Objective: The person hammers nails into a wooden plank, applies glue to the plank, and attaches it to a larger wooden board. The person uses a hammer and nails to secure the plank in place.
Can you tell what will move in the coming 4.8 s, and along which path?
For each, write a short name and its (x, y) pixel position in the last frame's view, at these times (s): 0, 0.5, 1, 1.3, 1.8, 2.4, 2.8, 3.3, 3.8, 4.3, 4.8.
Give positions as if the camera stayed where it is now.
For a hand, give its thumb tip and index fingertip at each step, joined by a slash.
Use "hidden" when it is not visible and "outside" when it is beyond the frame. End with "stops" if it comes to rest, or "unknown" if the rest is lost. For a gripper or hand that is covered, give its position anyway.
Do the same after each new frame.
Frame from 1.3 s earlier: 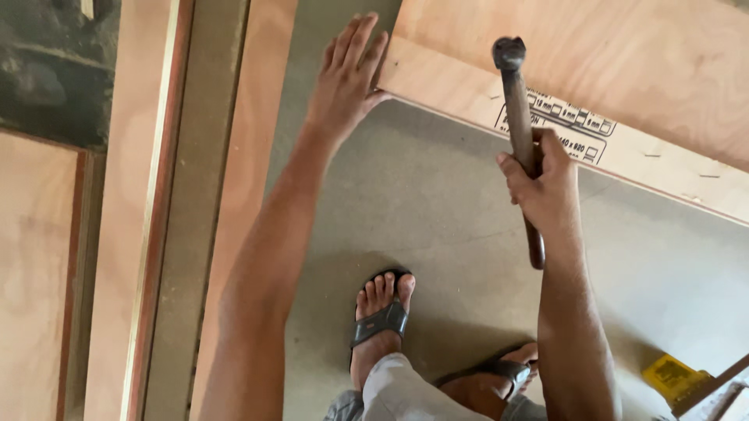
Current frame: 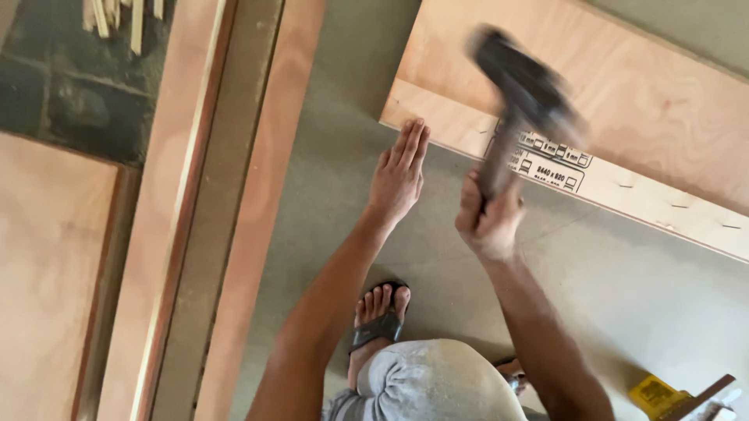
ball-peen hammer with wooden handle: (508, 131) (499, 176) (430, 141) (495, 180) (470, 156) (447, 200) (421, 223) (422, 229) stops
narrow plywood plank with printed label: (602, 182) (602, 182) (602, 182) (602, 182) (602, 182) (602, 182) (602, 182) (610, 178) (605, 185) (580, 185) (593, 171)
left hand: (416, 166)/(424, 128) (414, 171)/(426, 133) (413, 165)/(425, 132) (411, 164)/(423, 129) (408, 163)/(422, 130) (401, 122)/(398, 59) (395, 113)/(407, 63) (383, 111)/(399, 67) (405, 120)/(386, 102) (386, 140)/(379, 120) (393, 128)/(380, 104)
right hand: (466, 187)/(477, 178) (453, 193)/(461, 185) (445, 179)/(461, 168) (452, 192)/(466, 183) (442, 186)/(455, 181) (434, 222)/(441, 233) (420, 243)/(443, 249) (474, 158)/(509, 105) (475, 167)/(501, 118) (473, 167)/(501, 121) (474, 165)/(501, 113)

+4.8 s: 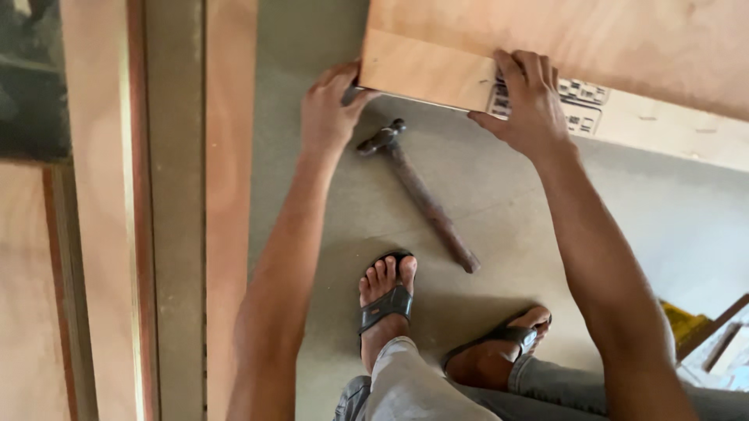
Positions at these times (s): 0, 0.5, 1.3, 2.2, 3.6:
ball-peen hammer with wooden handle: (421, 193) (421, 193) (454, 214) (612, 197) (520, 143)
narrow plywood plank with printed label: (618, 117) (626, 104) (660, 118) stops
left hand: (376, 89)/(357, 62) (416, 104)/(387, 44) (465, 113)/(450, 42) (470, 109)/(450, 41) (409, 89)/(395, 18)
right hand: (475, 119)/(501, 51) (478, 116)/(511, 48) (463, 234)/(470, 238) (542, 202)/(548, 199) (499, 177)/(503, 182)

